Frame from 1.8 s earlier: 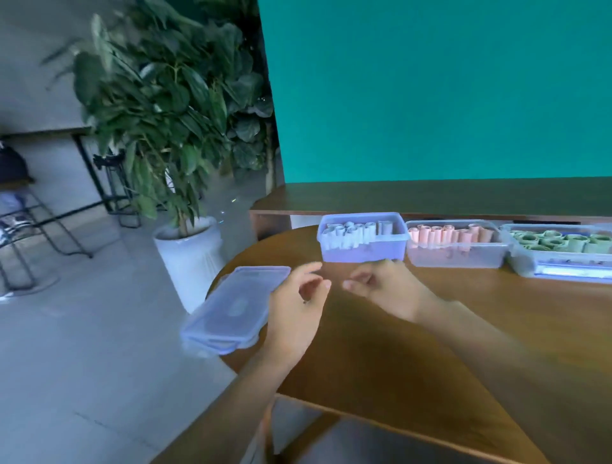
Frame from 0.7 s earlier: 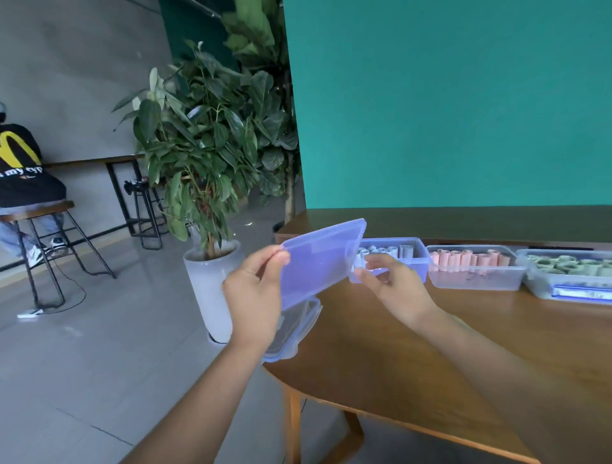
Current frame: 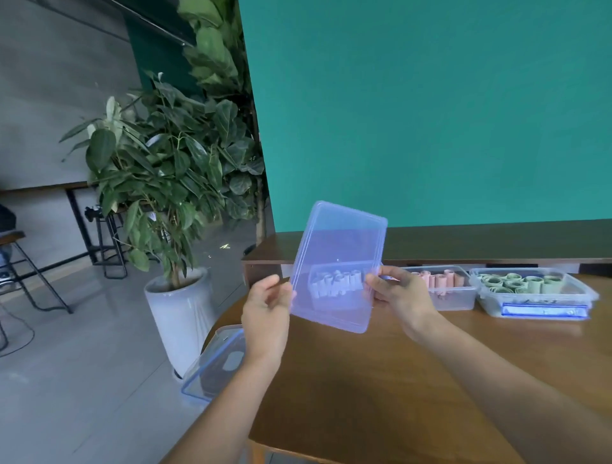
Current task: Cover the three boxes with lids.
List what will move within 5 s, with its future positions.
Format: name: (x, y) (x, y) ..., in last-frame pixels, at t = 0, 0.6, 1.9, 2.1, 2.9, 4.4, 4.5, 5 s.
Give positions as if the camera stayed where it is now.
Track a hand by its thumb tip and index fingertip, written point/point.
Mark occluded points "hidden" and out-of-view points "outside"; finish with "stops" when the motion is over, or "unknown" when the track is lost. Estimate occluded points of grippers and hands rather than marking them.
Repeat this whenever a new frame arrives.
translucent purple lid: (338, 267) (350, 278) (348, 273) (347, 274) (333, 280) stops
clear lid with blue rim: (215, 366) (215, 366) (215, 366) (215, 366) (215, 366) (215, 366) (222, 350) (206, 374)
purple box of pale blue rolls: (342, 290) (342, 290) (342, 290) (342, 290) (334, 300) stops
left hand: (287, 287)/(281, 279) (312, 261)/(300, 256) (310, 270)/(307, 277) (308, 271)/(304, 277) (297, 280)/(295, 294) (248, 347)/(247, 342) (243, 378)/(238, 375) (226, 410)/(229, 398)
right hand: (368, 278)/(368, 279) (374, 259)/(374, 269) (389, 263)/(390, 263) (384, 261)/(384, 265) (362, 277)/(375, 276) (281, 327)/(287, 336) (269, 342)/(274, 346) (267, 357)/(270, 352)

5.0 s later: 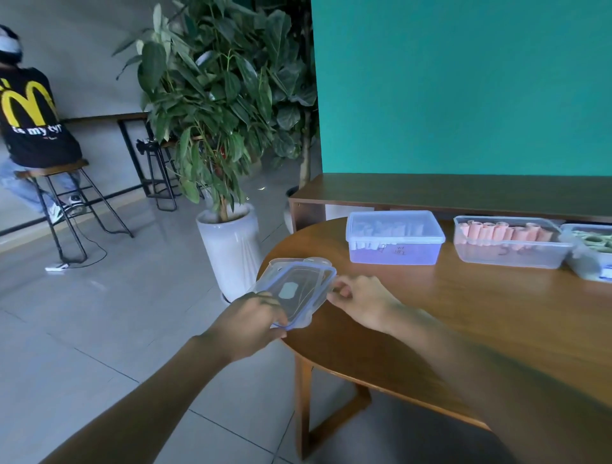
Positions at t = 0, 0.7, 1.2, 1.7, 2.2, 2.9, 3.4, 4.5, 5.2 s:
clear lid with blue rim: (295, 293) (385, 238) (508, 224) (507, 226) (501, 232) (501, 244) (502, 257) (531, 290) (529, 285)
clear box of pink rolls: (510, 243) (510, 243) (510, 243) (510, 243) (510, 243) (510, 253) (521, 269) (554, 311) (550, 310)
left hand: (288, 332)/(290, 322) (364, 212)/(365, 210) (458, 182)/(460, 184) (458, 209)/(461, 211) (456, 211)/(458, 215) (532, 216)/(520, 222) (549, 230)/(535, 235) (481, 259)/(466, 254) (474, 251)/(465, 245)
right hand: (328, 290)/(329, 286) (437, 224)/(448, 202) (584, 216)/(595, 212) (560, 211)/(574, 215) (551, 217)/(560, 221) (588, 220)/(592, 221) (602, 222)/(604, 223) (604, 272)/outside outside

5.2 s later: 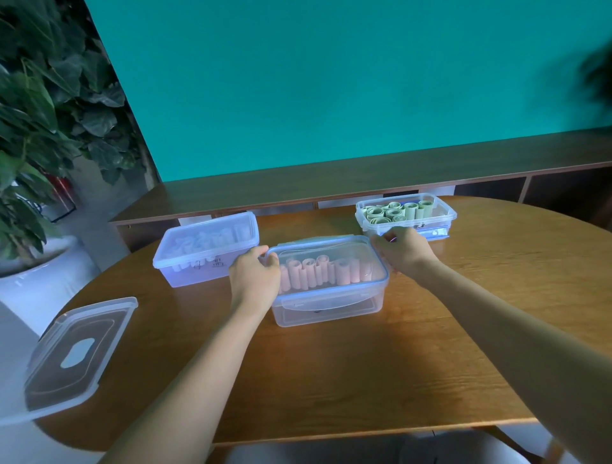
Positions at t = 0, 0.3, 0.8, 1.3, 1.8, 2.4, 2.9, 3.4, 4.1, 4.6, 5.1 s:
clear lid with blue rim: (327, 268) (326, 270) (325, 270) (325, 271) (327, 270) (328, 273) (328, 273) (327, 251) (295, 244) stops
clear box of pink rolls: (328, 293) (327, 294) (327, 295) (327, 296) (327, 294) (332, 296) (332, 296) (333, 273) (296, 267) stops
left hand: (268, 251)/(264, 245) (269, 256)/(265, 250) (268, 255)/(267, 251) (278, 260)/(270, 257) (275, 255)/(275, 273) (326, 309)/(287, 273) (323, 304)/(280, 280) (290, 261)/(279, 250) (271, 257)/(268, 262) (270, 257)/(263, 255) (291, 256)/(277, 251)
right hand: (373, 234)/(385, 252) (362, 241)/(376, 261) (363, 243)/(372, 262) (366, 243)/(363, 260) (372, 253)/(376, 267) (314, 248)/(325, 264) (313, 246)/(324, 265) (353, 241)/(355, 253) (322, 239)/(327, 255) (317, 234)/(327, 257) (316, 243)/(318, 255)

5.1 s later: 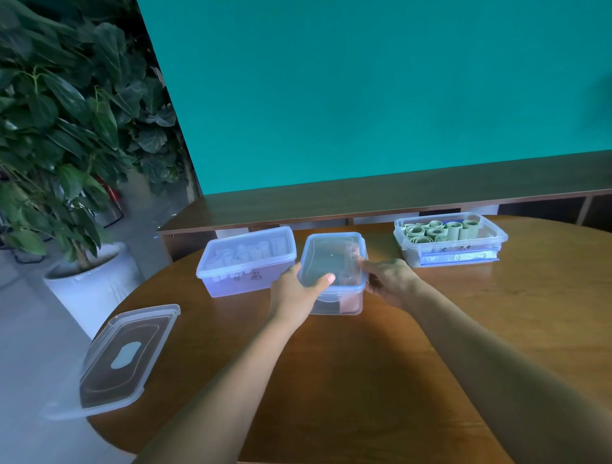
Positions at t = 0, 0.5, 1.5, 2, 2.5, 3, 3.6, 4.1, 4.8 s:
clear lid with blue label: (125, 355) (125, 355) (125, 355) (142, 351) (206, 226) (420, 192) (442, 210) (433, 231) (444, 253)
blue-latched box of green rolls: (449, 240) (449, 240) (449, 240) (449, 240) (449, 240) (449, 240) (449, 240) (449, 240) (464, 272)
left hand: (331, 273)/(316, 267) (328, 273)/(318, 269) (170, 340)/(171, 326) (91, 420)/(99, 420) (111, 291)/(116, 289) (367, 178)/(376, 176) (410, 200)/(410, 207) (402, 221)/(398, 231) (416, 247)/(403, 248)
right hand: (355, 260)/(356, 273) (352, 255)/(372, 265) (209, 323)/(223, 329) (125, 416)/(131, 399) (212, 289)/(229, 256) (496, 192)/(502, 186) (499, 197)/(511, 198) (484, 221)/(497, 230) (509, 241)/(513, 245)

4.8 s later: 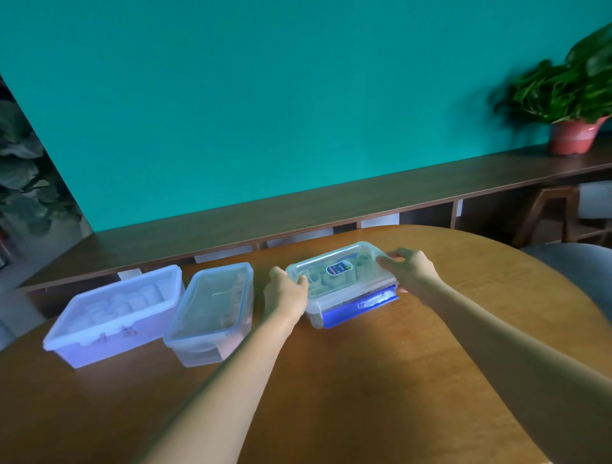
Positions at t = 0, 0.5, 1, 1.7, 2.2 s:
clear lid with blue label: (338, 270) (356, 356) (366, 377) (336, 360) (275, 348)
blue-latched box of green rolls: (346, 292) (362, 377) (367, 396) (345, 382) (289, 368)
left hand: (298, 274)/(288, 276) (340, 375)/(306, 363) (344, 387)/(296, 371) (306, 357)/(306, 372) (262, 358)/(242, 339)
right hand: (379, 257)/(386, 258) (387, 343)/(396, 361) (409, 355)/(421, 384) (387, 338)/(394, 366) (276, 382)/(318, 314)

